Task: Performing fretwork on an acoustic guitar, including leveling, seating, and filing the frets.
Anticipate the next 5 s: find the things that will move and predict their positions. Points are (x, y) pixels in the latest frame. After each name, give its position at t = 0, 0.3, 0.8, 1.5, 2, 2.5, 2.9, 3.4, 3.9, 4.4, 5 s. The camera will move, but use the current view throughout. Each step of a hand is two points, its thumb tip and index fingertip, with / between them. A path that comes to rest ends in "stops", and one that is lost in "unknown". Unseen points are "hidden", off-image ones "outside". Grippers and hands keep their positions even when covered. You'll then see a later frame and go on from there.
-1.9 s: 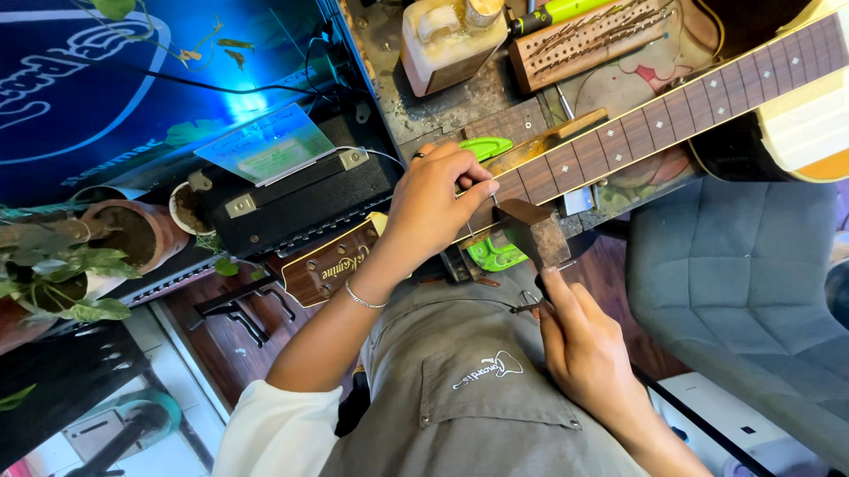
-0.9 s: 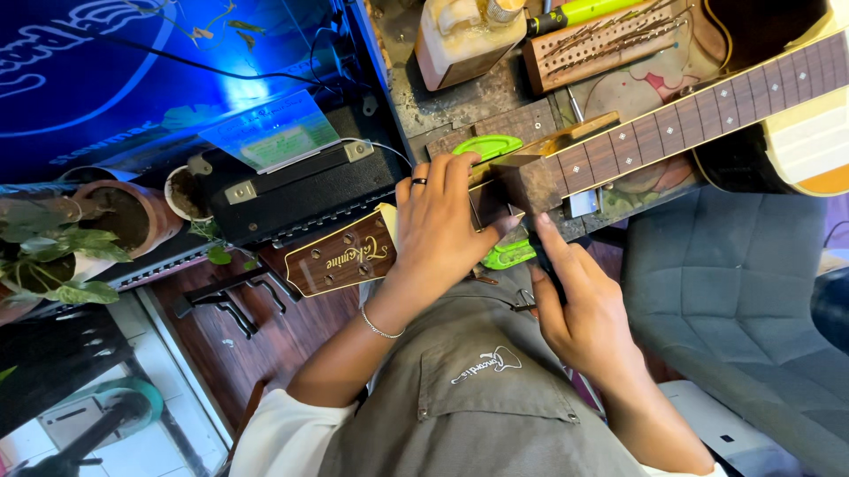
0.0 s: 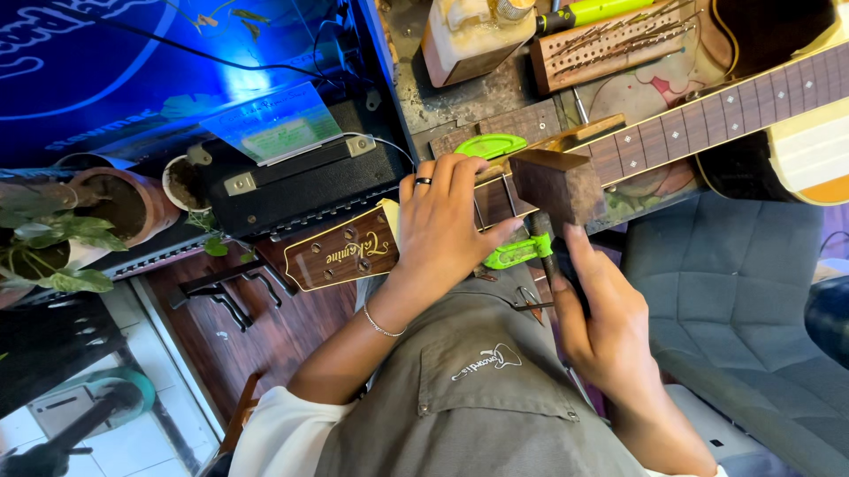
hammer with black and yellow handle: (561, 212) (557, 202) (551, 223) (533, 201) (580, 241) (555, 246) (552, 250) (659, 260) (729, 255) (675, 231) (673, 225)
left hand: (510, 232)/(482, 173) (510, 233)/(487, 172) (512, 228)/(491, 176) (522, 221)/(481, 180) (500, 190)/(498, 173) (504, 185)/(495, 178) (502, 182)/(496, 179) (506, 202)/(491, 179) (588, 248)/(578, 211) (593, 227)/(586, 195) (613, 234)/(567, 208)
right hand: (560, 281)/(570, 227) (560, 271)/(567, 213) (559, 295)/(563, 241) (545, 277)/(546, 209) (584, 303)/(594, 252) (563, 309)/(565, 266) (557, 311)/(562, 269) (639, 312)/(674, 275) (708, 302)/(745, 265) (663, 268)/(686, 236) (662, 261)/(680, 232)

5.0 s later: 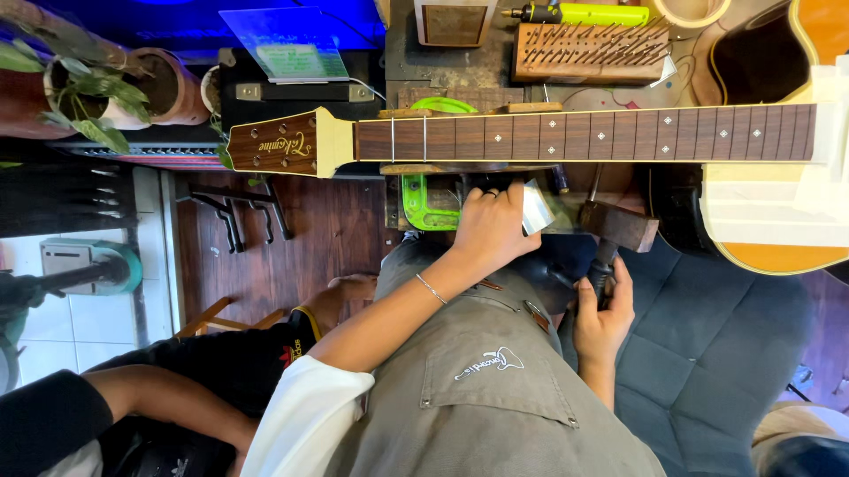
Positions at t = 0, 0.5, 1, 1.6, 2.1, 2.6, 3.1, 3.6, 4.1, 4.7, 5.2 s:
hammer with black and yellow handle: (609, 246) (638, 236) (595, 211) (566, 175) (578, 182) (507, 76) (449, 63) (443, 61) (487, 25) (607, 163) (618, 177)
small metal fret file block: (535, 208) (531, 266) (474, 248) (351, 130) (352, 90) (380, 143) (390, 152) (394, 156) (385, 130) (412, 123) (414, 122)
left hand: (548, 236)/(514, 197) (521, 298)/(533, 232) (476, 293)/(484, 205) (377, 176)/(364, 96) (381, 131)/(362, 59) (406, 186)/(396, 108) (409, 188)/(402, 114) (413, 196)/(405, 117) (406, 172)/(398, 92) (434, 167)/(421, 85) (437, 168)/(422, 85)
right hand: (587, 279)/(614, 257) (573, 279)/(614, 242) (510, 243)/(548, 215) (510, 195)/(536, 189) (523, 198)/(548, 193) (512, 116)/(523, 71) (476, 88)/(457, 58) (471, 80)/(450, 53) (501, 67)/(492, 16) (594, 242)/(618, 158) (605, 266)/(641, 165)

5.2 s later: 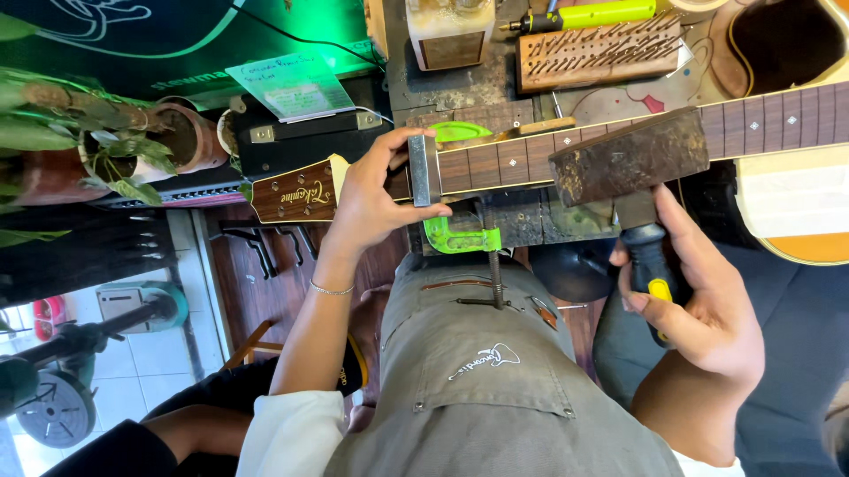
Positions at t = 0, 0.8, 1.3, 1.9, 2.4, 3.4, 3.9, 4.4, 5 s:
hammer with black and yellow handle: (637, 205) (591, 180) (444, 179) (439, 200) (466, 219) (469, 220) (464, 196) (588, 268) (599, 225)
small metal fret file block: (422, 170) (428, 172) (432, 186) (438, 193) (439, 173) (442, 173) (444, 176) (394, 167) (378, 235)
left hand: (451, 211)/(425, 133) (458, 218)/(429, 139) (459, 213)/(431, 141) (455, 210)/(433, 135) (458, 213)/(431, 137) (447, 223)/(427, 131) (449, 216)/(431, 130) (433, 200)/(398, 123) (370, 248)/(402, 209)
right hand: (634, 296)/(659, 192) (610, 292)/(628, 177) (527, 249)/(474, 173) (478, 304)/(466, 224) (464, 320)/(487, 247) (445, 310)/(482, 256) (447, 297)/(483, 232) (550, 318)/(600, 287) (603, 258)/(620, 207)

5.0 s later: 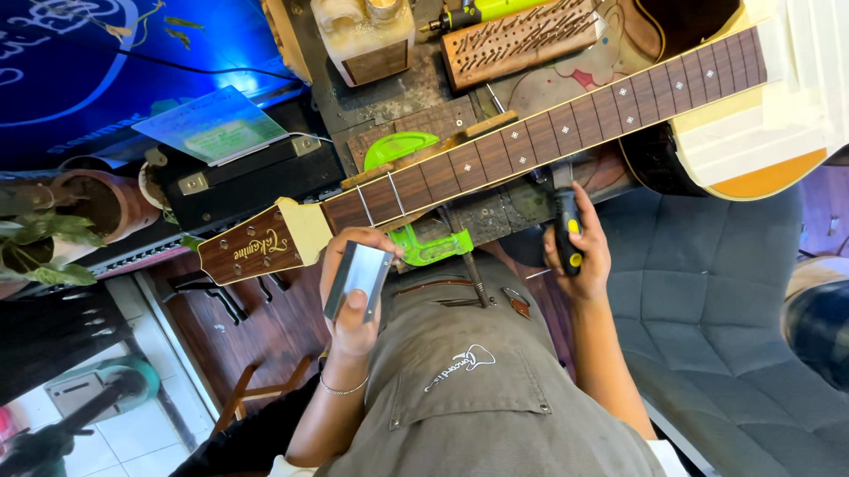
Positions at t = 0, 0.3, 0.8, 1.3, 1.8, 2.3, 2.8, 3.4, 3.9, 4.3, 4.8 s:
hammer with black and yellow handle: (564, 205) (564, 187) stops
small metal fret file block: (358, 281) (419, 295) (470, 289) (515, 282) (529, 236) (506, 221) (497, 219) stops
left hand: (354, 300)/(374, 244) (427, 310)/(451, 269) (482, 296)/(497, 260) (529, 305)/(526, 264) (397, 198)/(391, 177) (390, 171)/(386, 167) (395, 167)/(380, 165) (376, 165)/(375, 159) (384, 169)/(376, 157) (410, 207)/(392, 162) (406, 209)/(387, 166)
right hand: (574, 237)/(578, 184) (566, 202)/(579, 172) (524, 317)/(532, 245) (506, 307)/(498, 250) (527, 255)/(509, 207) (508, 239)/(491, 198) (500, 237)/(487, 195) (501, 239)/(489, 197) (499, 240)/(486, 194) (497, 227)/(490, 202) (494, 233)/(484, 192)

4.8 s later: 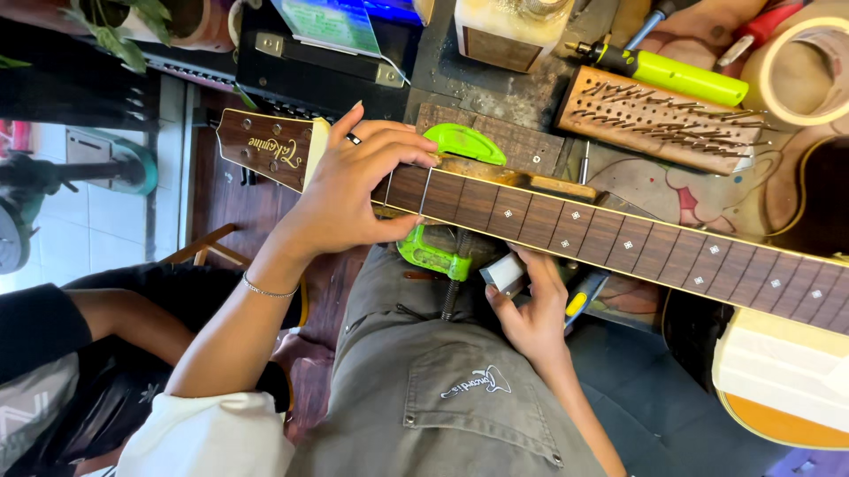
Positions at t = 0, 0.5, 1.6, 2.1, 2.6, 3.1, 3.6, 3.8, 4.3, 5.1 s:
small metal fret file block: (503, 273) (599, 308) hidden (501, 112) stops
left hand: (422, 219)/(431, 168) (422, 224)/(424, 168) (417, 220)/(417, 160) (419, 185)/(421, 168) (420, 171)/(415, 167) (418, 172)/(411, 168) (414, 171)/(407, 170) (414, 174)/(407, 169) (415, 175)/(409, 171) (436, 294)/(444, 285)
right hand: (493, 287)/(511, 244) (583, 367)/(593, 264) (465, 105)/(515, 100) (583, 85)/(602, 62) (620, 78)/(610, 69) (619, 83)/(613, 81) (627, 84)/(633, 65) (617, 90)/(613, 80) (618, 75)/(636, 69) (414, 329)/(431, 265)

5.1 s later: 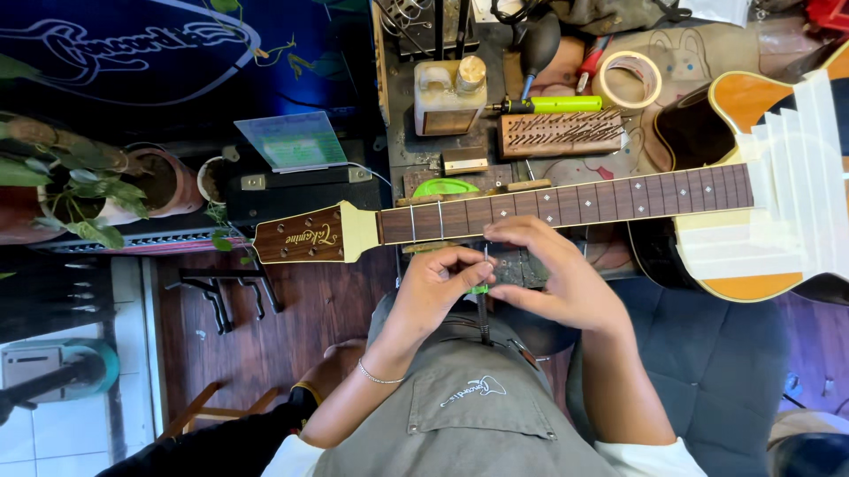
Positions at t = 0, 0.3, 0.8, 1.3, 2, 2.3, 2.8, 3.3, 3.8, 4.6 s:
short piece of fret wire: (486, 258) (481, 263) (474, 264) (480, 258) (468, 215) (466, 213) (464, 212) (463, 212) (464, 213) hidden
left hand: (492, 265)/(494, 260) (486, 268)/(488, 257) (481, 265)/(476, 265) (483, 257)/(482, 254) (429, 211)/(429, 204) (457, 229)/(463, 208) (454, 229)/(461, 211) (454, 228)/(464, 211) (453, 229)/(462, 215) (452, 247)/(449, 234)
right hand: (492, 289)/(487, 236) (477, 293)/(482, 244) (470, 293)/(475, 246) (472, 286)/(482, 238) (473, 235)/(471, 193) (472, 238)/(471, 191) (469, 235)/(470, 191) (467, 235)/(469, 192) (469, 237)/(468, 195) (464, 215)/(458, 200)

